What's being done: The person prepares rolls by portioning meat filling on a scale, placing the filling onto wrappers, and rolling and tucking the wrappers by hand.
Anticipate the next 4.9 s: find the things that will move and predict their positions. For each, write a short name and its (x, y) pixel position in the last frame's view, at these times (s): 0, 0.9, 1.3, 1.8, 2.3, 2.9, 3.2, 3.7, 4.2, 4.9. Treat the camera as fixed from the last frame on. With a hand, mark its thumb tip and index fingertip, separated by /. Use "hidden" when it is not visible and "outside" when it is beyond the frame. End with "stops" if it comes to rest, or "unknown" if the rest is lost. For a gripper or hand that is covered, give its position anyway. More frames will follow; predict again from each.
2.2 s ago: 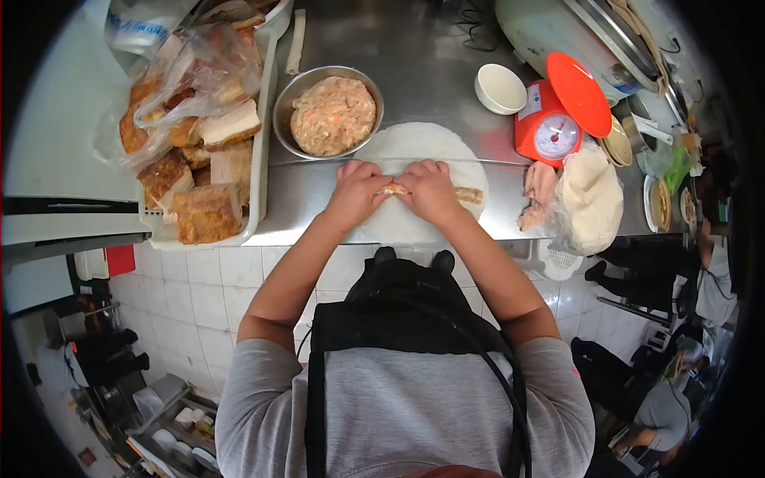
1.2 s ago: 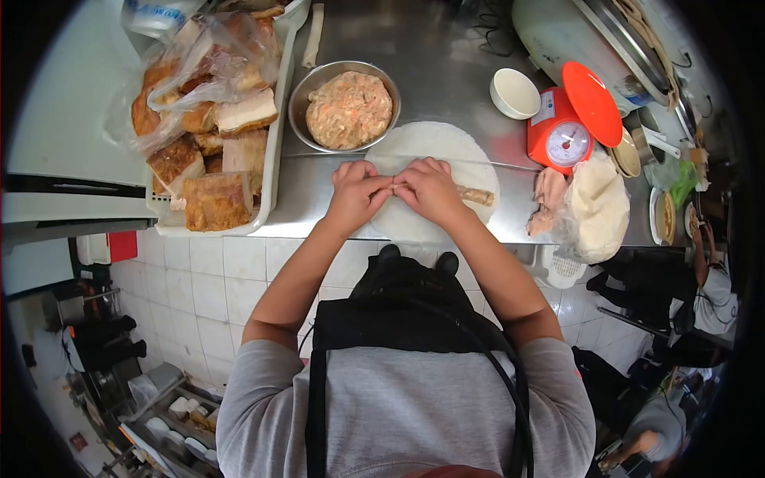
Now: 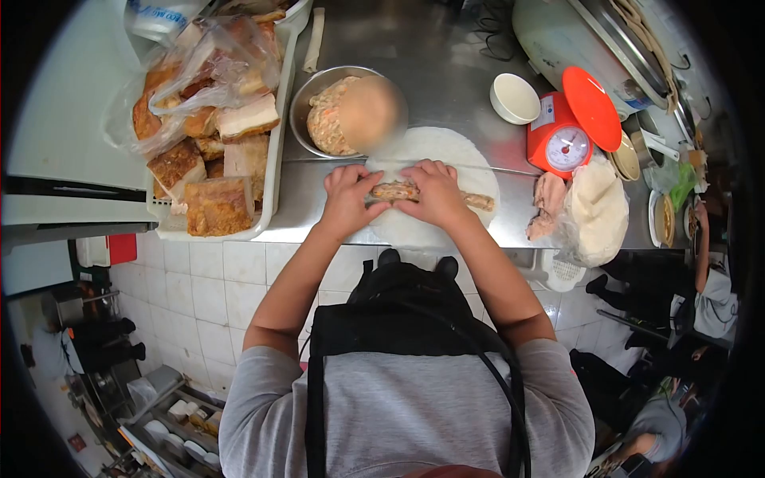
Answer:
strip of meat filling: (421, 194) (428, 190) (431, 193) (428, 193) (438, 203) hidden hidden hidden hidden hidden
left hand: (382, 200)/(384, 183) (399, 200)/(401, 183) (397, 252)/(409, 213) (417, 252)/(433, 236) (423, 246)/(428, 240) (434, 185)/(424, 181) (434, 180)/(423, 174) (433, 181)/(422, 171) (428, 173)/(416, 161) (427, 166)/(417, 156)
right hand: (403, 197)/(403, 184) (445, 199)/(447, 189) (478, 213)/(478, 192) (461, 208)/(456, 189) (475, 242)/(469, 235) (460, 220)/(461, 207) (450, 221)/(447, 204) (434, 224)/(434, 206) (420, 225)/(419, 207) (392, 225)/(395, 207)

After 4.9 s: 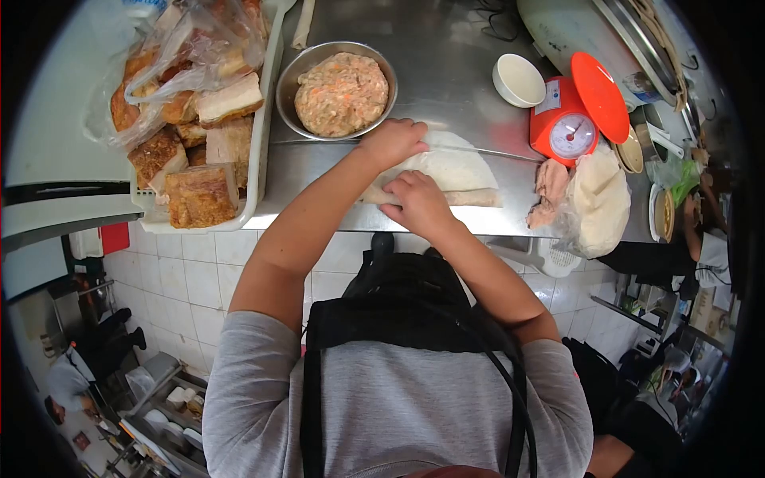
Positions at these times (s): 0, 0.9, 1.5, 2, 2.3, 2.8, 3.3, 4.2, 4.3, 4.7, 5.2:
round white wrapper (spring roll): (430, 174) (432, 180) (435, 187) (440, 187) (438, 187) (436, 188) (430, 187) (430, 192) (433, 191) (437, 184) (434, 185)
left hand: (424, 149)/(413, 138) (451, 157)/(448, 127) (475, 158)/(469, 125) (475, 156)/(471, 127) (475, 158)/(470, 126) (476, 158)/(471, 126) (465, 144)/(466, 121) (386, 213)/(389, 194) (387, 208)/(385, 193) (407, 198)/(409, 178) (426, 204)/(430, 189)
right hand: (386, 211)/(389, 192) (434, 212)/(440, 197) (465, 218)/(473, 201) (473, 218)/(483, 201) (461, 219)/(471, 203) (433, 215)/(443, 198) (421, 213)/(429, 197) (473, 217)/(480, 203) (476, 214)/(482, 201) (471, 202)/(475, 188) (444, 205)/(444, 187)

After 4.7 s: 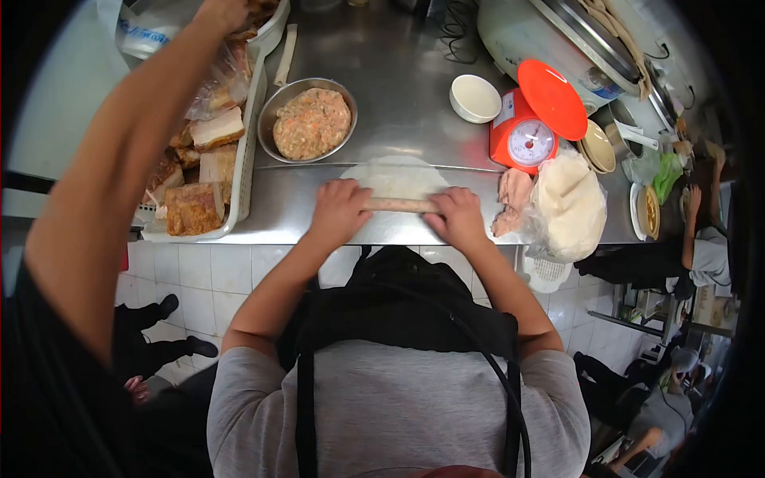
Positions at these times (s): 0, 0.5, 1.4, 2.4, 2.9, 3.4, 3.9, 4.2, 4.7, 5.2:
round white wrapper (spring roll): (397, 198) (395, 200) (388, 192) (404, 188) (409, 183) (398, 184) (401, 185) (399, 184) (391, 183) (387, 184)
left hand: (369, 212)/(369, 193) (388, 218)/(390, 203) (359, 193)/(359, 186) (360, 187)/(358, 180) (398, 196)/(403, 180) (397, 196)/(401, 180) (397, 196)/(401, 180) (396, 195)/(400, 182) (366, 194)/(364, 175) (352, 194)/(348, 177)
right hand: (430, 214)/(433, 199) (405, 217)/(403, 200) (416, 205)/(416, 192) (449, 196)/(452, 188) (433, 196)/(432, 176) (476, 116)/(475, 106) (465, 181)/(440, 185) (442, 162)/(417, 165) (488, 116)/(478, 100) (432, 165)/(407, 166)

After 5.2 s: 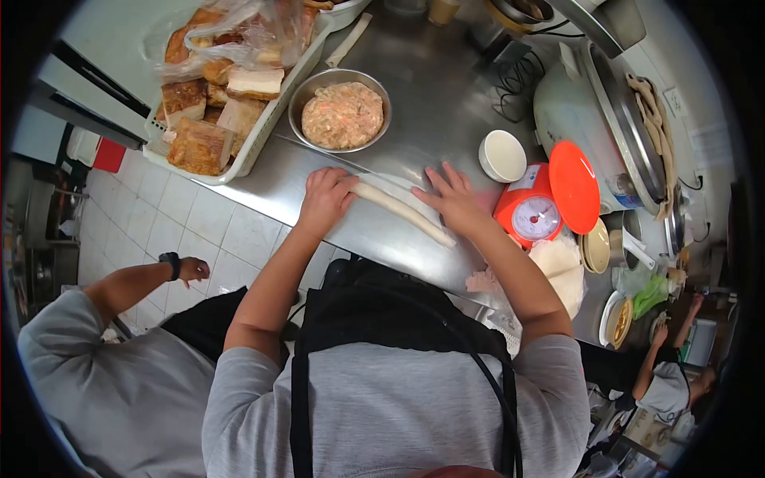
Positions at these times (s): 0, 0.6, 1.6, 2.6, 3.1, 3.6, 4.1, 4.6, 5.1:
round white wrapper (spring roll): (388, 202) (388, 199) (381, 200) (402, 208) (404, 205) (409, 197) (415, 187) (399, 208) (412, 209)
left hand: (352, 197)/(355, 180) (352, 196)/(355, 180) (340, 192)/(343, 178) (371, 212)/(383, 193) (385, 201)/(390, 195) (397, 199)/(404, 190) (407, 192)/(413, 182) (394, 217)/(399, 207) (394, 212)/(401, 200)
right hand: (437, 202)/(414, 192) (463, 203)/(440, 187) (384, 186)/(361, 184) (440, 223)/(431, 202) (429, 222)/(435, 209) (426, 211)/(426, 199) (424, 201)/(425, 187) (407, 227)/(411, 210) (446, 228)/(454, 211)

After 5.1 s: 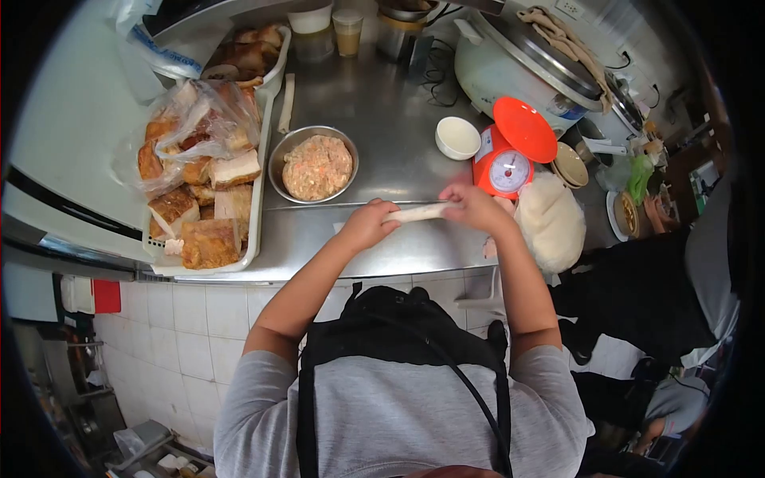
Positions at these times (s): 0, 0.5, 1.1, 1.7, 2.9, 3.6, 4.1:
round white wrapper (spring roll): (409, 215) (385, 194) (362, 203) (354, 217) (356, 200) (362, 205) (373, 216)
left hand: (396, 225)/(397, 213) (400, 193)/(406, 173) (388, 191)/(380, 183) (381, 200)/(382, 195) (370, 194)/(364, 177) (385, 199)/(377, 192) (397, 211)/(392, 202)
right hand: (443, 215)/(442, 199) (394, 203)/(400, 164) (364, 245)/(366, 191) (375, 249)/(367, 199) (367, 196)/(365, 188) (366, 246)/(374, 197) (375, 257)/(379, 208)

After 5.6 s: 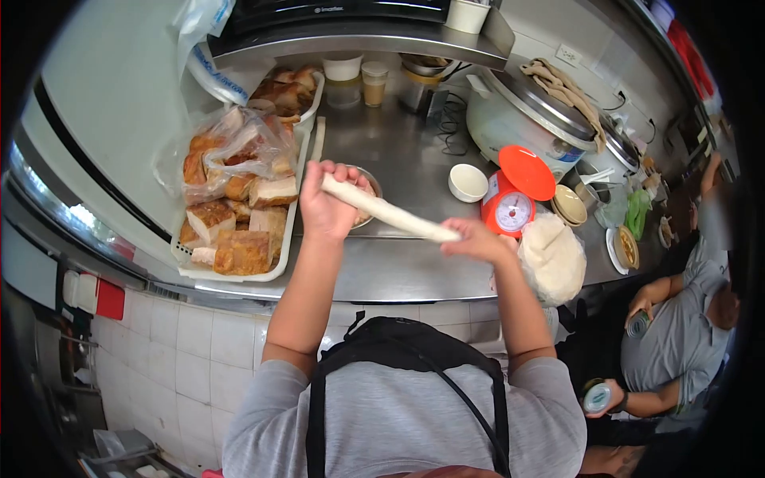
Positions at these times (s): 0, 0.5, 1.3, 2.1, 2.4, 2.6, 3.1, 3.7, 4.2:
round white wrapper (spring roll): (390, 213) (449, 228) (490, 211) (479, 204) (475, 207) (471, 221) (459, 220) (436, 231) (462, 211)
left hand: (308, 162)/(327, 170) (451, 253)/(463, 225) (501, 220)/(498, 207) (484, 213)/(485, 204) (482, 214)/(478, 200) (478, 239)/(485, 225) (459, 226)/(461, 212) (444, 237)/(443, 224) (484, 206)/(477, 187)
right hand: (440, 250)/(436, 237) (474, 209)/(463, 188) (486, 236)/(502, 202) (495, 203)/(490, 188) (488, 203)/(488, 197) (485, 218)/(480, 208) (467, 223)/(470, 218) (440, 261)/(448, 227) (445, 253)/(431, 231)

